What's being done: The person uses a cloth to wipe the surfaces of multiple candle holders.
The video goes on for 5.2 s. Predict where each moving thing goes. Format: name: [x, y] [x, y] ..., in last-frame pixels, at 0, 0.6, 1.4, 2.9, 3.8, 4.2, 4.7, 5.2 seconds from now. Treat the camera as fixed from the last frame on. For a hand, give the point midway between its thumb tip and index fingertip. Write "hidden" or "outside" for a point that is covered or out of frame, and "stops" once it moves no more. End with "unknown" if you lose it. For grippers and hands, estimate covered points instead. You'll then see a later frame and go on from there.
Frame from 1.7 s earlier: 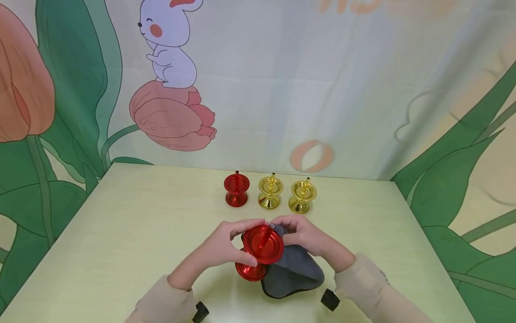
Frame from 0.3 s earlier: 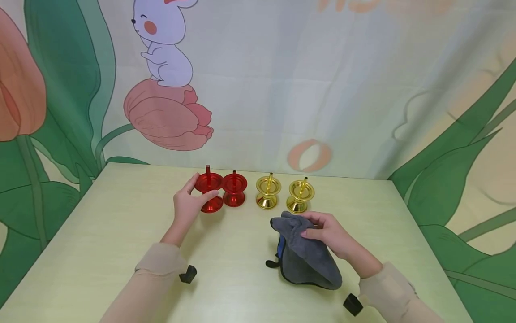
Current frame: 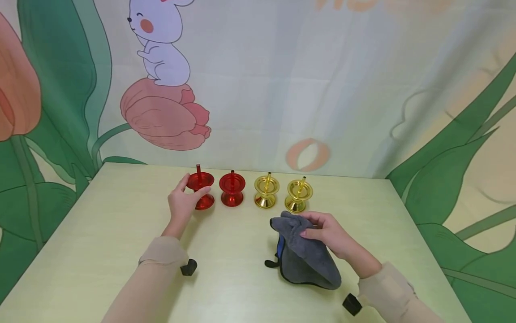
red candle holder: [232, 188] [232, 188] [232, 188] [233, 190] [235, 202] [242, 208] [253, 216] [258, 215]
gray cloth: [304, 252] [305, 253] [306, 254] [308, 254] [304, 242] [299, 233] [289, 225] [286, 228]
left hand: [203, 178] [199, 178] [197, 178] [236, 181] [239, 193] [246, 201] [256, 209] [262, 209]
right hand: [294, 221] [294, 221] [295, 222] [298, 222] [296, 211] [293, 201] [281, 193] [272, 198]

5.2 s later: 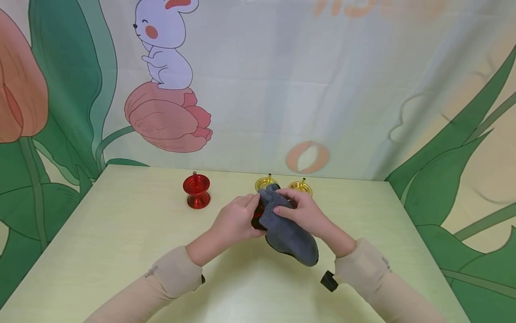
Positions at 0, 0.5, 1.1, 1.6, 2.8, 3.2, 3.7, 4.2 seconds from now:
gray cloth: [286, 228] [285, 240] [283, 241] [281, 217] [291, 238] [291, 238] [291, 239] [294, 246]
left hand: [262, 209] [266, 211] [264, 210] [265, 211] [268, 216] stops
right hand: [272, 198] [277, 200] [278, 201] [278, 210] [269, 220] stops

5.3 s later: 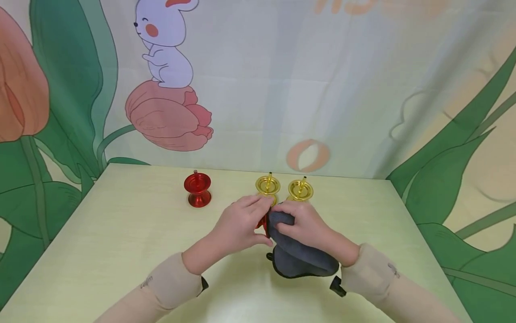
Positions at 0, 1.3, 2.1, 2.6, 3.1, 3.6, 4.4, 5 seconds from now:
red candle holder: [264, 223] [258, 220] [250, 217] [245, 211] [252, 214] [251, 214] [253, 220] [257, 213]
gray cloth: [296, 249] [294, 246] [288, 238] [288, 230] [280, 237] [275, 242] [283, 246] [282, 243]
left hand: [273, 218] [267, 214] [257, 212] [251, 205] [260, 207] [259, 208] [263, 211] [263, 206]
right hand: [272, 213] [269, 215] [264, 204] [277, 190] [269, 196] [262, 203] [264, 204] [269, 198]

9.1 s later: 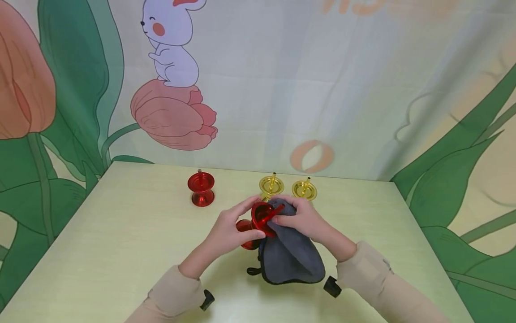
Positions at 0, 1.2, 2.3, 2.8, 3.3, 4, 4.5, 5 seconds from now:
red candle holder: [258, 223] [258, 221] [256, 232] [246, 213] [246, 210] [254, 214] [259, 224] [260, 221]
gray cloth: [289, 248] [289, 248] [290, 230] [275, 237] [271, 243] [274, 248] [284, 251] [284, 250]
left hand: [263, 210] [262, 212] [261, 218] [247, 199] [248, 197] [252, 203] [256, 202] [255, 200]
right hand: [269, 204] [271, 204] [278, 193] [275, 206] [267, 214] [270, 208] stops

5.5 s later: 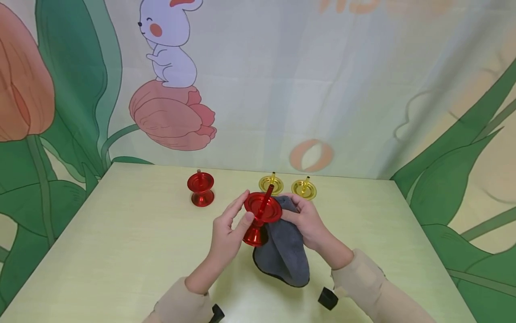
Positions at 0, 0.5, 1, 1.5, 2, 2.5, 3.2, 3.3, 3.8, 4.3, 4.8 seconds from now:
red candle holder: [260, 216] [260, 221] [258, 214] [262, 216] [262, 215] [263, 217] [262, 218] [263, 222] [260, 230] [248, 200] [244, 188]
gray cloth: [283, 245] [286, 246] [283, 244] [288, 243] [288, 242] [288, 243] [287, 244] [288, 245] [291, 248] [299, 243] [303, 245]
left hand: [253, 199] [255, 201] [256, 201] [256, 201] [261, 204] [259, 204] [264, 206] [265, 209] [262, 214] [250, 188] [246, 178]
right hand: [273, 202] [274, 205] [275, 203] [277, 203] [278, 203] [279, 204] [278, 205] [278, 207] [276, 212] [289, 209] [293, 211]

